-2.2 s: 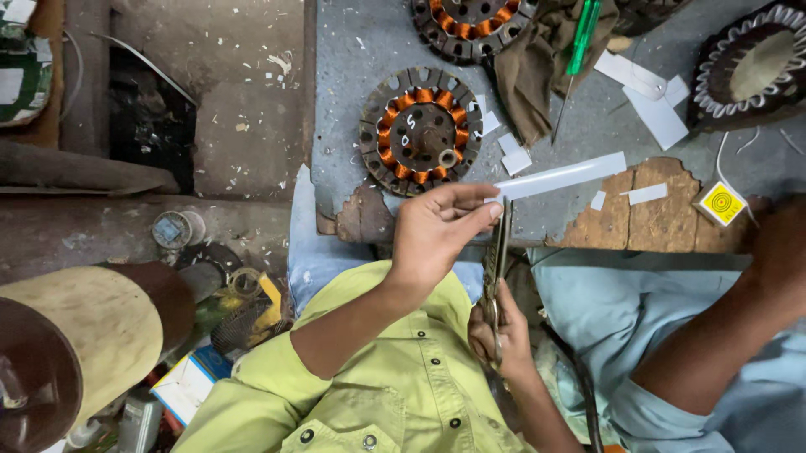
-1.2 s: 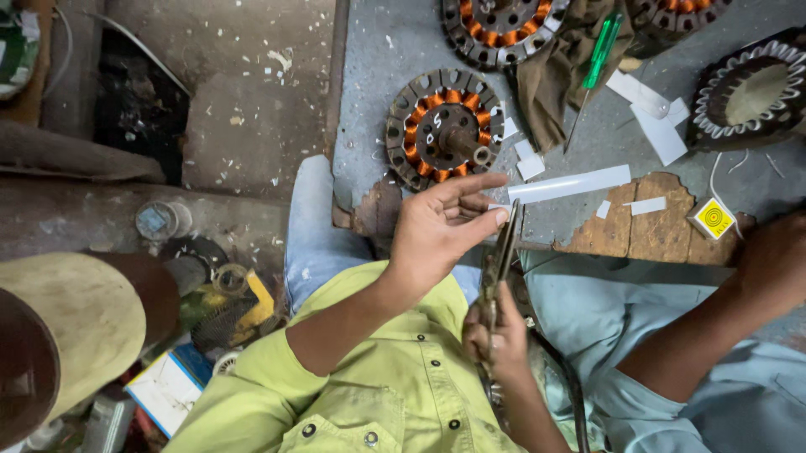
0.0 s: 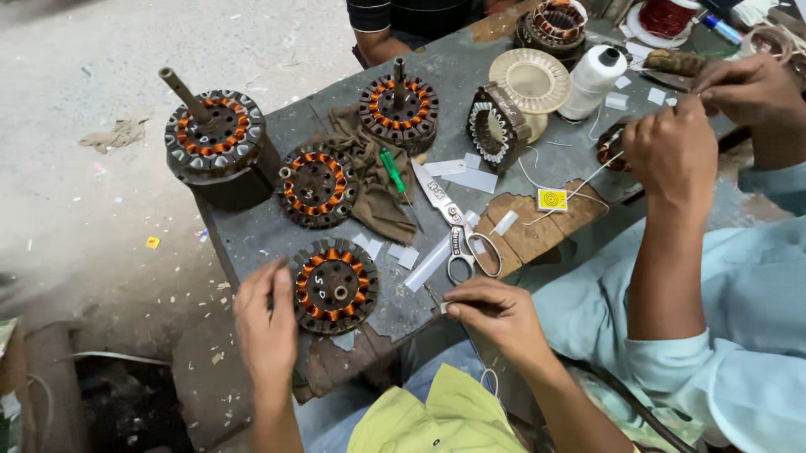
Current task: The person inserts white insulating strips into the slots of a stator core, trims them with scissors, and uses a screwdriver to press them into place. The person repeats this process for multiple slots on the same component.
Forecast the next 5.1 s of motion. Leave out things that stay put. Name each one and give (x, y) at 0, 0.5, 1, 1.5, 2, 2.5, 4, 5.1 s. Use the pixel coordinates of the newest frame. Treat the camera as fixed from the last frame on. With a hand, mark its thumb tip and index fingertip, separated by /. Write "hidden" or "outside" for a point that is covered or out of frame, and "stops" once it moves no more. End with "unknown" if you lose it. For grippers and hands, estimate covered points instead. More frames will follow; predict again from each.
copper-wound stator with shaft, marked 50: (332, 286) (358, 304) (373, 315) (381, 311) (382, 314) (385, 315) (395, 344) (373, 310)
green-handled screwdriver: (402, 189) (402, 189) (402, 189) (402, 189) (402, 189) (402, 189) (402, 189) (472, 213)
small white insulation piece: (445, 306) (422, 317) (388, 326) (392, 315) (395, 316) (392, 315) (402, 346) hidden
left hand: (281, 274)/(270, 261) (338, 316)/(330, 284) (363, 335)/(356, 305) (382, 327)/(369, 298) (384, 324)/(371, 298) (387, 331)/(373, 298) (411, 359)/(369, 333) (382, 333)/(363, 295)
right hand: (455, 311)/(451, 299) (434, 319)/(433, 307) (400, 330)/(389, 324) (404, 323)/(389, 317) (405, 324)/(389, 321) (411, 328)/(383, 315) (412, 347)/(409, 322) (451, 243)/(461, 227)

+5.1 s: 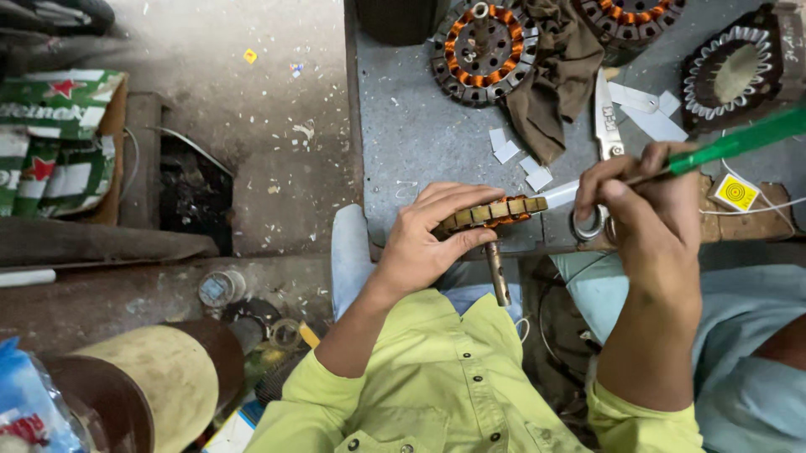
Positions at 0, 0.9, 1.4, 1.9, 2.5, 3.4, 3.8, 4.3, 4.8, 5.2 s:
copper-wound stator with shaft, marked 50: (491, 214) (487, 215) (491, 214) (488, 213) (451, 168) (462, 166) stops
large metal scissors: (609, 147) (609, 147) (609, 147) (609, 147) (609, 147) (683, 198) (548, 322) (538, 288) (548, 289) (536, 285)
green-handled screwdriver: (686, 161) (585, 218) (655, 230) (556, 282) (565, 97) (555, 114) stops
long white insulating strip: (569, 193) (569, 193) (569, 193) (569, 193) (569, 193) (577, 212) (645, 210) (593, 211) (594, 192) (581, 195)
left hand: (492, 239)/(494, 194) (501, 232)/(500, 196) (496, 229)/(498, 198) (493, 230)/(493, 201) (439, 142)/(418, 115) (513, 269)/(527, 255) (539, 226)/(538, 206) (533, 230)/(528, 205) (535, 224)/(542, 208) (531, 226)/(525, 192)
right hand: (619, 185)/(646, 173) (549, 217)/(601, 210) (619, 221)/(675, 216) (531, 251)/(587, 267) (570, 112)/(595, 77) (629, 273)/(679, 228) (522, 372)/(552, 317) (518, 355)/(530, 292) (529, 341)/(535, 304) (511, 342)/(527, 280)

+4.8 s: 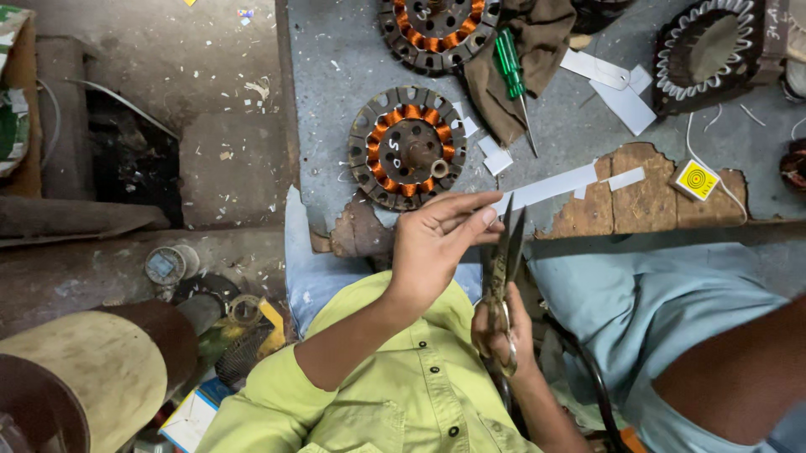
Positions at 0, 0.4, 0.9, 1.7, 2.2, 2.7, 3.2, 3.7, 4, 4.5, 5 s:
copper-wound stator with shaft, marked 50: (408, 147) (408, 147) (408, 147) (408, 147) (414, 148) (437, 210) (442, 222) (450, 214) (451, 214) (458, 193) (464, 194)
large metal scissors: (501, 277) (487, 276) (531, 255) (558, 140) stops
long white insulating strip: (544, 190) (514, 196) stops
small white insulation piece: hidden (481, 208) (472, 218) (510, 242) (489, 238) (462, 234) (460, 240) (470, 228) (469, 227) (475, 201) hidden
left hand: (487, 214)/(495, 196) (482, 216)/(478, 178) (476, 226)/(481, 194) (474, 255)/(475, 227) (376, 119)/(377, 99) (414, 229)/(423, 192) (428, 247)/(436, 204) (448, 234)/(454, 197) (449, 231)/(454, 196) (456, 218)/(456, 184) (457, 220)/(461, 184)
right hand: (482, 326)/(490, 287) (463, 329)/(482, 264) (506, 294)/(539, 237) (520, 247)/(526, 235) (546, 224)/(556, 208) (467, 248)/(473, 239) (475, 241)/(470, 235) (478, 236)/(471, 226) (478, 245)/(463, 229) (494, 229)/(468, 202) (492, 210)/(476, 202)

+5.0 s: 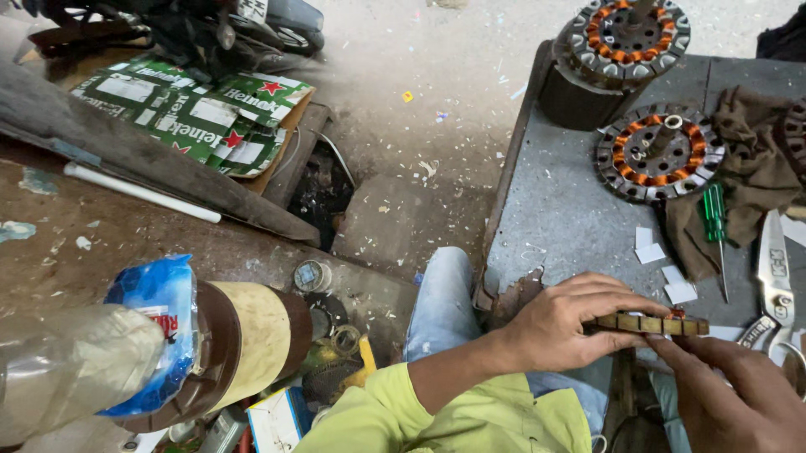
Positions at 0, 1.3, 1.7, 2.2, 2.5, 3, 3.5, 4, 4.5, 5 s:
copper-wound stator with shaft, marked 50: (645, 325) (608, 362) (602, 319) (611, 319) (614, 316) (625, 317) (625, 318) (610, 280) (610, 264) (610, 264)
large metal scissors: (777, 303) (777, 303) (777, 303) (777, 303) (777, 303) (777, 303) (777, 303) (777, 303) (777, 303) outside
green-handled screwdriver: (717, 235) (717, 235) (717, 235) outside (760, 383) (747, 398) (773, 393) outside (715, 247) (715, 247)
long white insulating strip: (728, 335) (728, 335) (728, 335) (728, 335) (728, 335) (728, 335) (728, 335) (728, 335) (728, 335) (710, 364)
left hand: (636, 347)/(652, 314) (609, 391)/(605, 336) (598, 343)/(591, 276) (608, 347)/(623, 302) (614, 345)/(630, 302) (627, 334)/(642, 305) (626, 332)/(639, 305) (611, 275)/(614, 239) (614, 374)/(631, 378) (608, 384)/(639, 370)
right hand: (676, 352)/(663, 337) (625, 379)/(646, 361) (716, 274)/(733, 279) (801, 341)/outside (704, 353)/(767, 363) (683, 359)/(749, 387) (724, 363)/(781, 384) (801, 269)/outside (736, 371)/(774, 347) (791, 422)/outside

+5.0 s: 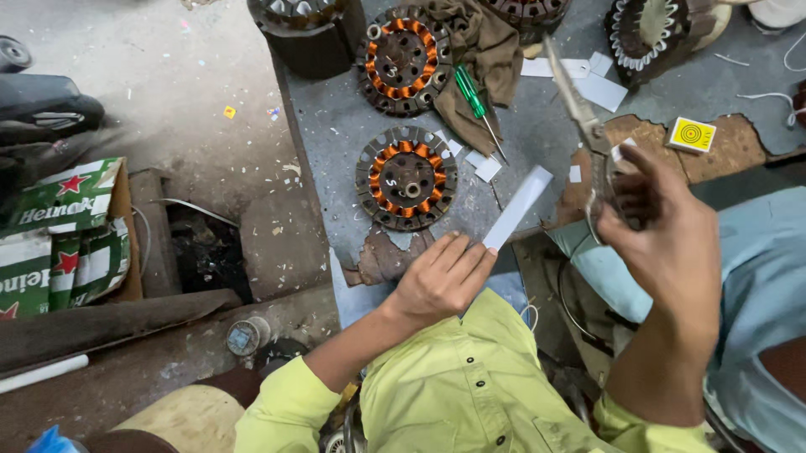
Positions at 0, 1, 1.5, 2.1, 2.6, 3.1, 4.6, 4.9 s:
copper-wound stator with shaft, marked 50: (405, 177) (405, 177) (405, 177) (405, 177) (433, 204) (449, 228) stops
large metal scissors: (596, 138) (523, 266) (563, 149) (529, 143) stops
long white insulating strip: (518, 209) (515, 180) stops
small white insulation piece: hidden (499, 211) (505, 227) (558, 218) (516, 227) (469, 241) (466, 238) (460, 233)
left hand: (479, 269)/(491, 244) (502, 217)/(494, 191) (495, 236)/(503, 218) (381, 174)/(370, 156) (419, 212)/(422, 180) (434, 250)/(436, 216) (446, 246)/(443, 215) (441, 242)/(440, 213)
right hand: (600, 211)/(628, 152) (523, 339)/(531, 278) (556, 211)/(595, 150) (568, 221)/(568, 205) (527, 231)/(532, 220) (475, 251)/(473, 245) (481, 249)/(456, 236) (473, 250)/(451, 231)

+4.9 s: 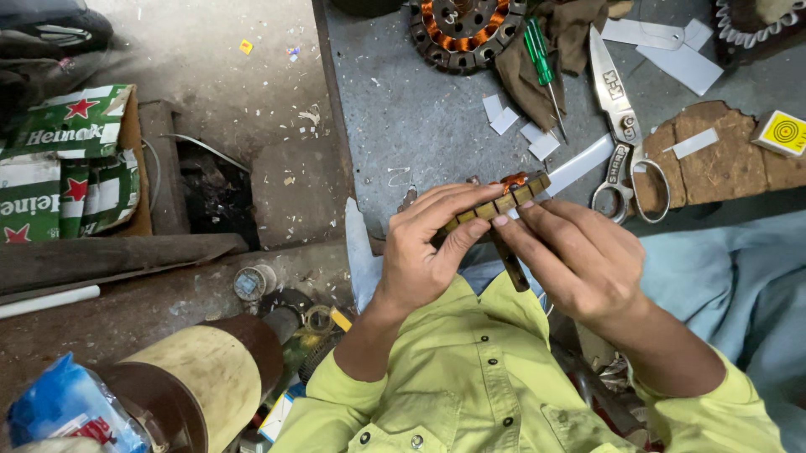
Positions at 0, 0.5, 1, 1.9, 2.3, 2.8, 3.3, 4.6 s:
copper-wound stator with shaft, marked 50: (496, 204) (493, 199) (494, 199) (494, 231) (493, 233) (492, 217) (484, 181) (486, 183)
green-handled screwdriver: (545, 77) (545, 77) (545, 77) (545, 77) (545, 77) (545, 77) (545, 77) (583, 215)
small white insulation piece: (511, 214) (512, 209) (511, 211) (485, 242) (485, 248) (500, 209) hidden hidden
left hand: (488, 222)/(491, 188) (489, 215)/(491, 183) (487, 212)/(492, 180) (519, 276)/(482, 202) (516, 281)/(486, 216) (497, 230)/(466, 177) (489, 204)/(473, 156) (491, 201)/(488, 168)
right hand: (522, 234)/(503, 211) (535, 237)/(508, 212) (541, 246)/(508, 210) (508, 245)/(520, 214) (508, 245)/(520, 224) (525, 223)/(515, 186) (562, 98)/(575, 86) (529, 196)/(588, 196)

